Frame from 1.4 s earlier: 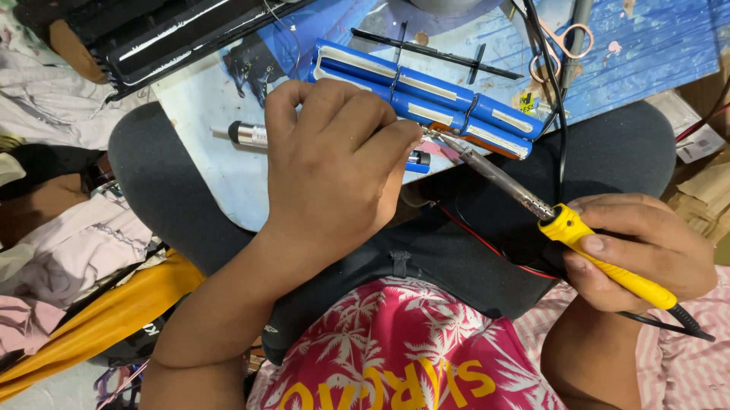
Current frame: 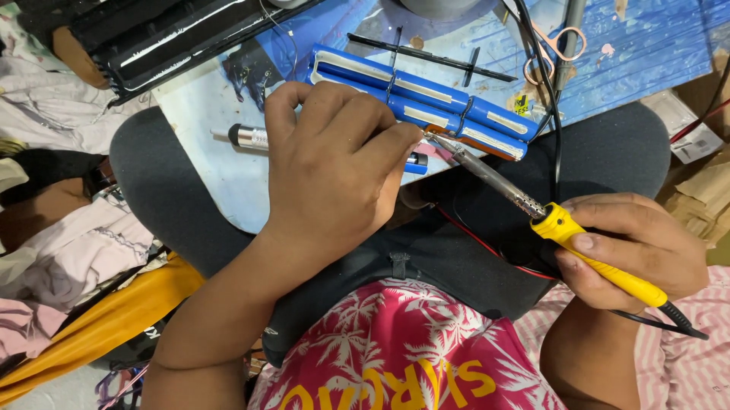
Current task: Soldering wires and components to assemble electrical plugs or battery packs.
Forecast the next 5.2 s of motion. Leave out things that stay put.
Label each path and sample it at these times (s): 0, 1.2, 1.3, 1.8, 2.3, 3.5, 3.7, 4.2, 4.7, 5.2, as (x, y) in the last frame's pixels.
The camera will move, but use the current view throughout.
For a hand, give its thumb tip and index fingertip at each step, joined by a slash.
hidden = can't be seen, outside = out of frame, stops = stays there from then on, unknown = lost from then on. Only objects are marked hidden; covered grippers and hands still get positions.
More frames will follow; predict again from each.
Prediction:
thin solder wire: (294, 57) (280, 57) (280, 56) (280, 57) (278, 55) stops
left hand: (403, 125)/(407, 141) (374, 125)/(404, 126) (373, 126)/(404, 126) (377, 121)/(397, 125) (372, 118)/(396, 135) (376, 118)/(401, 131) (378, 120)/(400, 131) (373, 119)/(399, 131) stops

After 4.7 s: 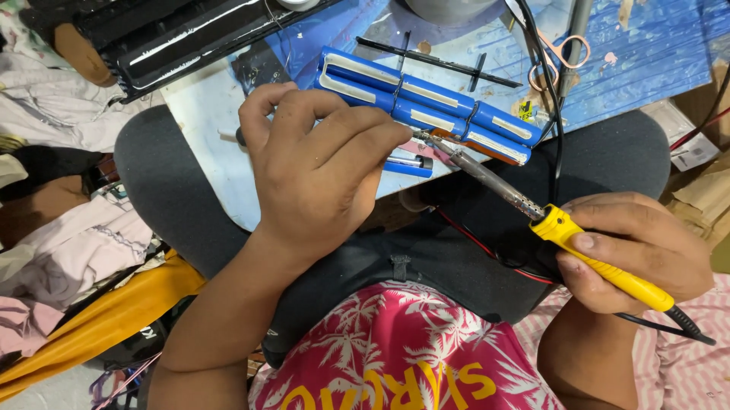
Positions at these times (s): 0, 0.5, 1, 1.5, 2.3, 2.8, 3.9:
yellow-handled soldering iron: (553, 224) (554, 224) (595, 222) (623, 215) (615, 206) (626, 206) (674, 153)
thin solder wire: (287, 56) (288, 54) (220, 45) (254, 31) (253, 2) (253, 2) hidden
left hand: (378, 121)/(403, 133) (377, 121)/(404, 135) (297, 114)/(329, 113) (356, 114)/(367, 107) (342, 114)/(391, 94) (346, 107)/(386, 92) (380, 118)/(382, 83)
right hand: (567, 256)/(578, 239) (567, 254)/(579, 239) (612, 255)/(629, 237) (638, 246)/(666, 229) (629, 245)/(612, 232) (631, 248)/(655, 236) (615, 212)/(628, 206)

